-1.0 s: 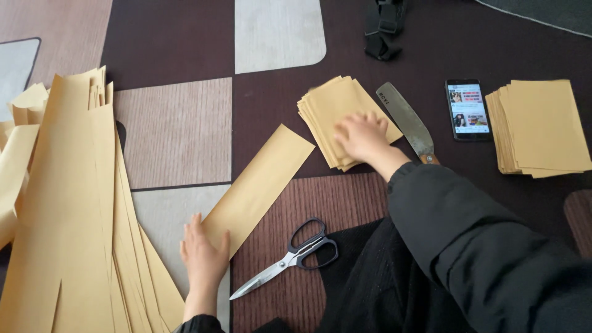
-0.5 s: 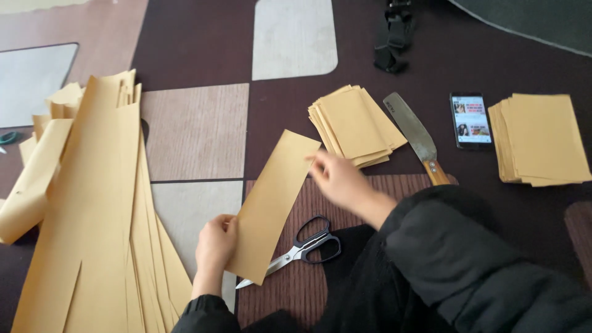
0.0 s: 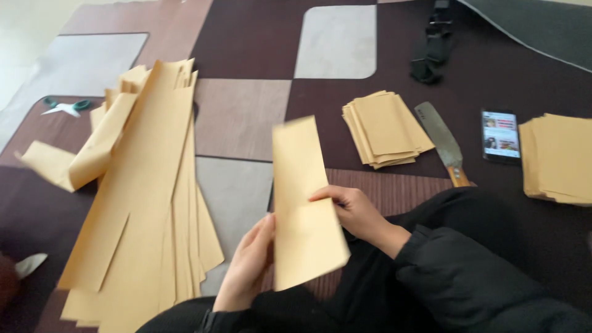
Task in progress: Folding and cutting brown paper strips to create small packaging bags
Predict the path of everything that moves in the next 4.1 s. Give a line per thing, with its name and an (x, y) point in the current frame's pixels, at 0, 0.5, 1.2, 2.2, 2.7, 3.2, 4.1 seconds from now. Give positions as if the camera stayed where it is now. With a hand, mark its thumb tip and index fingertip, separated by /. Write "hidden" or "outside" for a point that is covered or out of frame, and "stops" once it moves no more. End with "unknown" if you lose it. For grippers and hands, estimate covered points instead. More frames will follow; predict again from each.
brown paper strip: (304, 203) (271, 199) (327, 224) (334, 233) (336, 234) (337, 234) (330, 236)
left hand: (270, 218)/(280, 212) (257, 213)/(257, 199) (326, 224)/(324, 231) (317, 216)/(326, 224) (316, 214)/(328, 222) (317, 214)/(329, 221) (313, 224)/(324, 231)
right hand: (321, 207)/(308, 198) (305, 221)/(307, 228) (319, 189)/(328, 159) (316, 190)/(319, 180) (316, 190)/(320, 180) (316, 189)/(321, 181) (326, 184)/(316, 169)

